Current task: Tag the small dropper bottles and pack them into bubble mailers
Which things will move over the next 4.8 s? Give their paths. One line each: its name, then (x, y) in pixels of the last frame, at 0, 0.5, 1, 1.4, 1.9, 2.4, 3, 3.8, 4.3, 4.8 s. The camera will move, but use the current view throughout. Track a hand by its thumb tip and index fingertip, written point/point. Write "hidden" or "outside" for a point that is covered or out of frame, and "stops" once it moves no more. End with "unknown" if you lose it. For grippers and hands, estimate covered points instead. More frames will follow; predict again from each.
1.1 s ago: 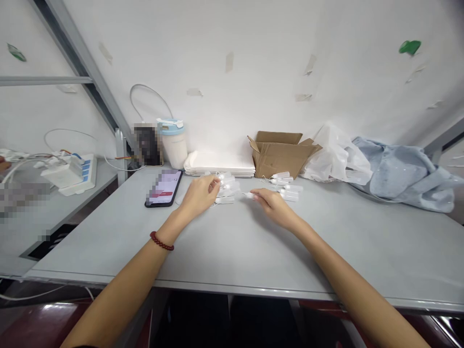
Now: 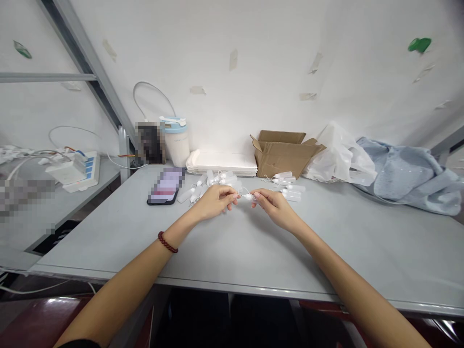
small clear dropper bottle with white cap: (253, 197) (252, 201) (251, 204) (251, 205) (248, 199) (203, 174) hidden hidden hidden hidden
small clear dropper bottle with white cap: (291, 196) (291, 196) (291, 196) (291, 196) (291, 196) (291, 196) (290, 191) (270, 191) (257, 196) (253, 198)
left hand: (240, 196)/(239, 202) (240, 199)/(240, 207) (242, 204)/(240, 213) (241, 205)/(239, 215) (238, 197)/(236, 205) (198, 171)/(198, 179) (212, 177)/(207, 189) (232, 189)/(231, 196) (241, 197)/(240, 202) (243, 195)/(240, 202)
right hand: (255, 193)/(250, 202) (253, 197)/(248, 204) (251, 200)/(248, 208) (251, 200)/(248, 208) (251, 197)/(246, 200) (289, 188)/(289, 180) (285, 193)/(286, 189) (266, 193)/(263, 191) (257, 197)/(252, 199) (254, 200)/(249, 202)

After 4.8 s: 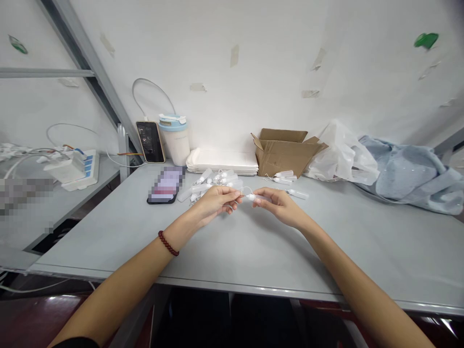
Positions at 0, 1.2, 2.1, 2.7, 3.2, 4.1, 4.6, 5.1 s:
small clear dropper bottle with white cap: (256, 197) (257, 196) (258, 201) (258, 203) (258, 198) (208, 176) hidden hidden
small clear dropper bottle with white cap: hidden hidden hidden hidden hidden (280, 201) (265, 191) (260, 195)
left hand: (244, 193)/(241, 201) (245, 194)/(242, 202) (245, 199)/(242, 206) (245, 202)/(243, 210) (245, 196)/(242, 204) (202, 170)/(205, 175) (225, 181)/(227, 184) (240, 196)/(241, 201)
right hand: (255, 199)/(250, 201) (256, 198)/(254, 204) (253, 202)/(252, 210) (251, 205)/(248, 209) (253, 199)/(249, 203) (282, 206)/(277, 198) (268, 192)/(263, 196) (263, 190)/(257, 198)

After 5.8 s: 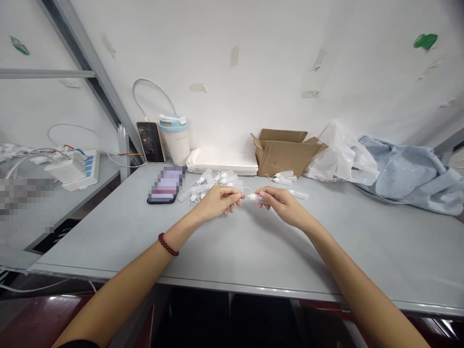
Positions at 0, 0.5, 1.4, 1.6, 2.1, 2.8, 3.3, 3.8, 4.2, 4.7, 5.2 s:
small clear dropper bottle with white cap: (258, 197) (257, 199) (254, 200) (253, 202) (256, 196) (252, 203) (251, 205) (243, 187) (214, 180) hidden hidden
small clear dropper bottle with white cap: (299, 194) (299, 194) (299, 194) (299, 194) (299, 194) (299, 194) (299, 194) (299, 194) (293, 190) (297, 188) (272, 187)
left hand: (243, 195)/(243, 204) (243, 197)/(243, 205) (243, 199)/(241, 210) (243, 200)/(242, 211) (240, 197)/(242, 196) (242, 201)/(240, 206) (241, 203)/(240, 208) (229, 188)/(229, 196) (210, 174)/(210, 181) (211, 172)/(211, 171) (224, 182)/(227, 178)
right hand: (260, 192)/(255, 202) (259, 194)/(254, 202) (254, 198)/(251, 202) (254, 199)/(251, 202) (256, 193)/(254, 197) (253, 200)/(250, 200) (252, 200)/(249, 201) (257, 195)/(257, 194) (291, 194)/(286, 186) (304, 198)/(293, 192) (269, 192)/(261, 185)

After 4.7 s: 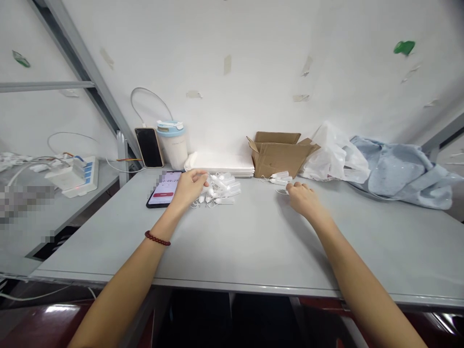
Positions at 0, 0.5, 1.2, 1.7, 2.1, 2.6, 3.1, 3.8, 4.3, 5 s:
small clear dropper bottle with white cap: (292, 188) (267, 188) (252, 198) (250, 202) (250, 204) (248, 206) (247, 207) (249, 203) (207, 179) hidden
left hand: (208, 175)/(208, 174) (221, 185)/(224, 180) (237, 196)/(237, 200) (240, 195)/(240, 204) (240, 195)/(240, 203) (242, 200)/(240, 208) (243, 201)/(241, 211) (242, 199)/(241, 210) (198, 170)/(200, 171) (204, 175)/(206, 172)
right hand: (299, 197)/(289, 192) (265, 193)/(258, 186) (253, 197)/(245, 192) (250, 198)/(243, 196) (249, 199)/(243, 197) (247, 202)/(243, 198) (246, 202)/(243, 197) (247, 198)/(245, 194) (276, 185)/(277, 173) (276, 189)/(274, 180)

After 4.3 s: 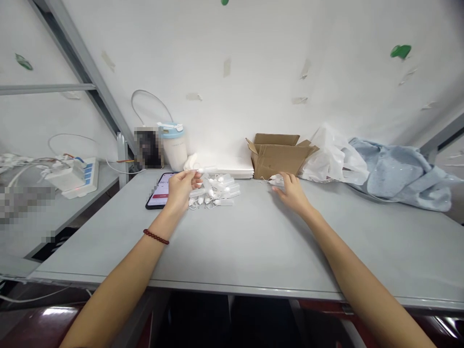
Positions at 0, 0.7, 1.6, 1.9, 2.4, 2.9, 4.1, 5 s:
small clear dropper bottle with white cap: (278, 183) (279, 186) (252, 193) (252, 195) (247, 197) (247, 196) (248, 200) (245, 205)
left hand: (197, 171)/(199, 173) (203, 176)/(206, 174) (234, 194)/(238, 196) (236, 193)/(237, 199) (236, 193)/(238, 198) (236, 192)/(238, 197) (239, 196)/(238, 203) (239, 200)/(238, 209)
right hand: (275, 187)/(276, 175) (275, 190)/(273, 181) (259, 189)/(256, 198) (257, 191)/(254, 199) (252, 194)/(249, 201) (253, 193)/(250, 200) (252, 193)/(251, 191) (249, 196)/(249, 193)

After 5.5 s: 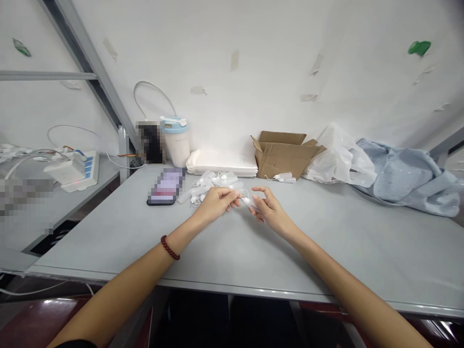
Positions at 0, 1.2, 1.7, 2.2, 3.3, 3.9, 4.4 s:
small clear dropper bottle with white cap: (251, 203) (226, 183) (214, 175) hidden hidden hidden hidden
small clear dropper bottle with white cap: (283, 176) (283, 176) (283, 179) (282, 183) (254, 189) (252, 192) (251, 194)
left hand: (242, 193)/(241, 203) (221, 174)/(220, 178) (206, 170)/(207, 169) (204, 174)/(207, 172) (238, 189)/(238, 193) stops
right hand: (253, 193)/(252, 192) (262, 189)/(263, 183) (284, 187)/(280, 177) (287, 186)/(284, 178) (259, 194)/(252, 188) (258, 196)/(249, 193) (256, 197)/(249, 195)

